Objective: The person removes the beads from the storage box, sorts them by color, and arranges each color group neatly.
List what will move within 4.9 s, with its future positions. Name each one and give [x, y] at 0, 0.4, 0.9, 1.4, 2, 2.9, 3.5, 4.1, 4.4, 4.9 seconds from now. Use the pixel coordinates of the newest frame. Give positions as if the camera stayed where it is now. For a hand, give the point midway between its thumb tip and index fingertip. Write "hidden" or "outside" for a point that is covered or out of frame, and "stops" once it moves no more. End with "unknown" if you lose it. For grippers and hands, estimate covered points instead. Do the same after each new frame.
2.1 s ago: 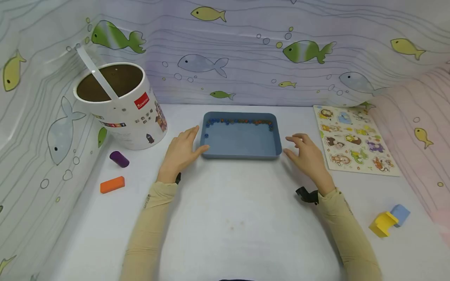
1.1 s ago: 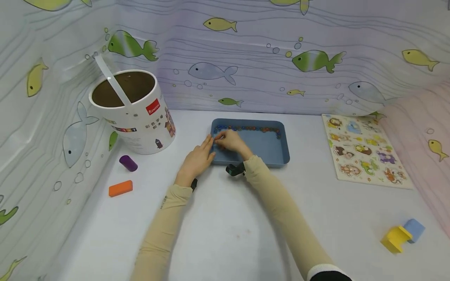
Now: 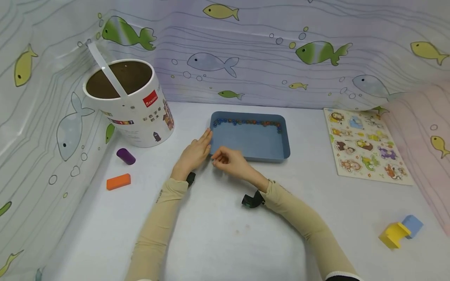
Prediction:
blue glass bead: [212, 161] [208, 174] stops
blue glass bead: hidden hidden hidden hidden hidden hidden hidden [221, 167] [221, 175] [221, 178]
right hand: [208, 163] [204, 177] [207, 173] [212, 165] [210, 121] [211, 122] [218, 131] [216, 169] [214, 178] [213, 178]

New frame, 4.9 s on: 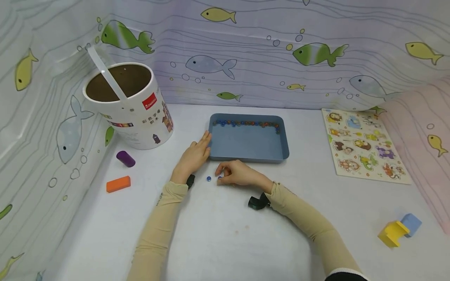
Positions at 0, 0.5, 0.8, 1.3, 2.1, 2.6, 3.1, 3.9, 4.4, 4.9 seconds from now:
right hand: [212, 179] [218, 142] [217, 117] [212, 121] [210, 127] [213, 125] [211, 148] [200, 199] [201, 199] [221, 144]

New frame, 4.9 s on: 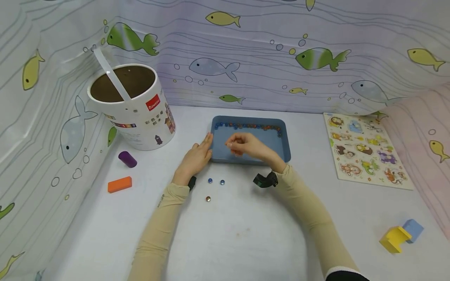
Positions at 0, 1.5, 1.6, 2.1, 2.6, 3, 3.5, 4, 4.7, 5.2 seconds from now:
amber glass bead: hidden hidden hidden hidden [228, 141] [220, 183] [220, 198] stops
right hand: [223, 146] [236, 129] [236, 128] [234, 123] [223, 142] [216, 184] [216, 202] [217, 193] [227, 137] [225, 119]

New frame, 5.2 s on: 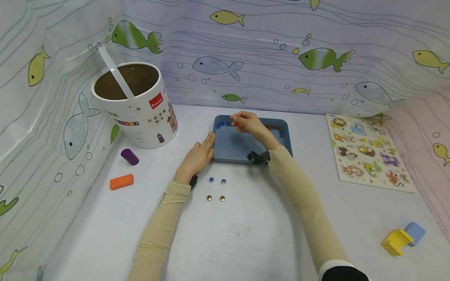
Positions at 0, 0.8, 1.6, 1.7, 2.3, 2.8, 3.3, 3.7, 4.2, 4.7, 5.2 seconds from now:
blue glass bead: hidden hidden hidden hidden hidden hidden [234, 158] [233, 174] [234, 180] stops
right hand: [228, 118] [220, 121] [214, 130] [216, 130] [228, 125] [229, 133] [230, 158] [229, 175] [229, 184] [228, 185] [238, 160]

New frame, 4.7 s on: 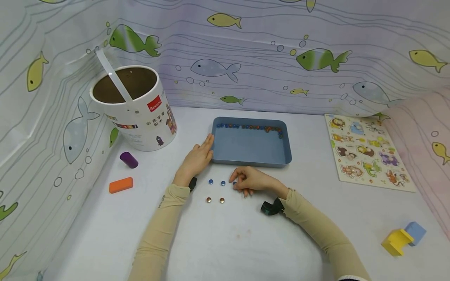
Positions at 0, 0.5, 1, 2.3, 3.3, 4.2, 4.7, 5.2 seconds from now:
blue glass bead: hidden hidden hidden hidden hidden [238, 149] [241, 176] [245, 184]
right hand: [228, 186] [236, 161] [243, 126] [242, 125] [240, 120] [235, 150] [238, 177] [240, 185]

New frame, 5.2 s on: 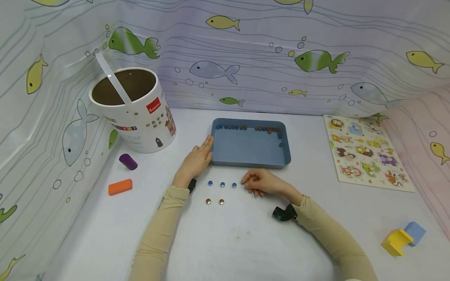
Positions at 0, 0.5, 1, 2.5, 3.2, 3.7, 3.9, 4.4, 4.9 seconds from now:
green glass bead: [245, 128] [245, 128] [245, 128] [244, 128] [243, 128] [243, 128] [242, 129] [236, 143] [233, 159]
right hand: [239, 186] [240, 184] [260, 133] [241, 130] [241, 126] [240, 126] [239, 128] [233, 142] [230, 160]

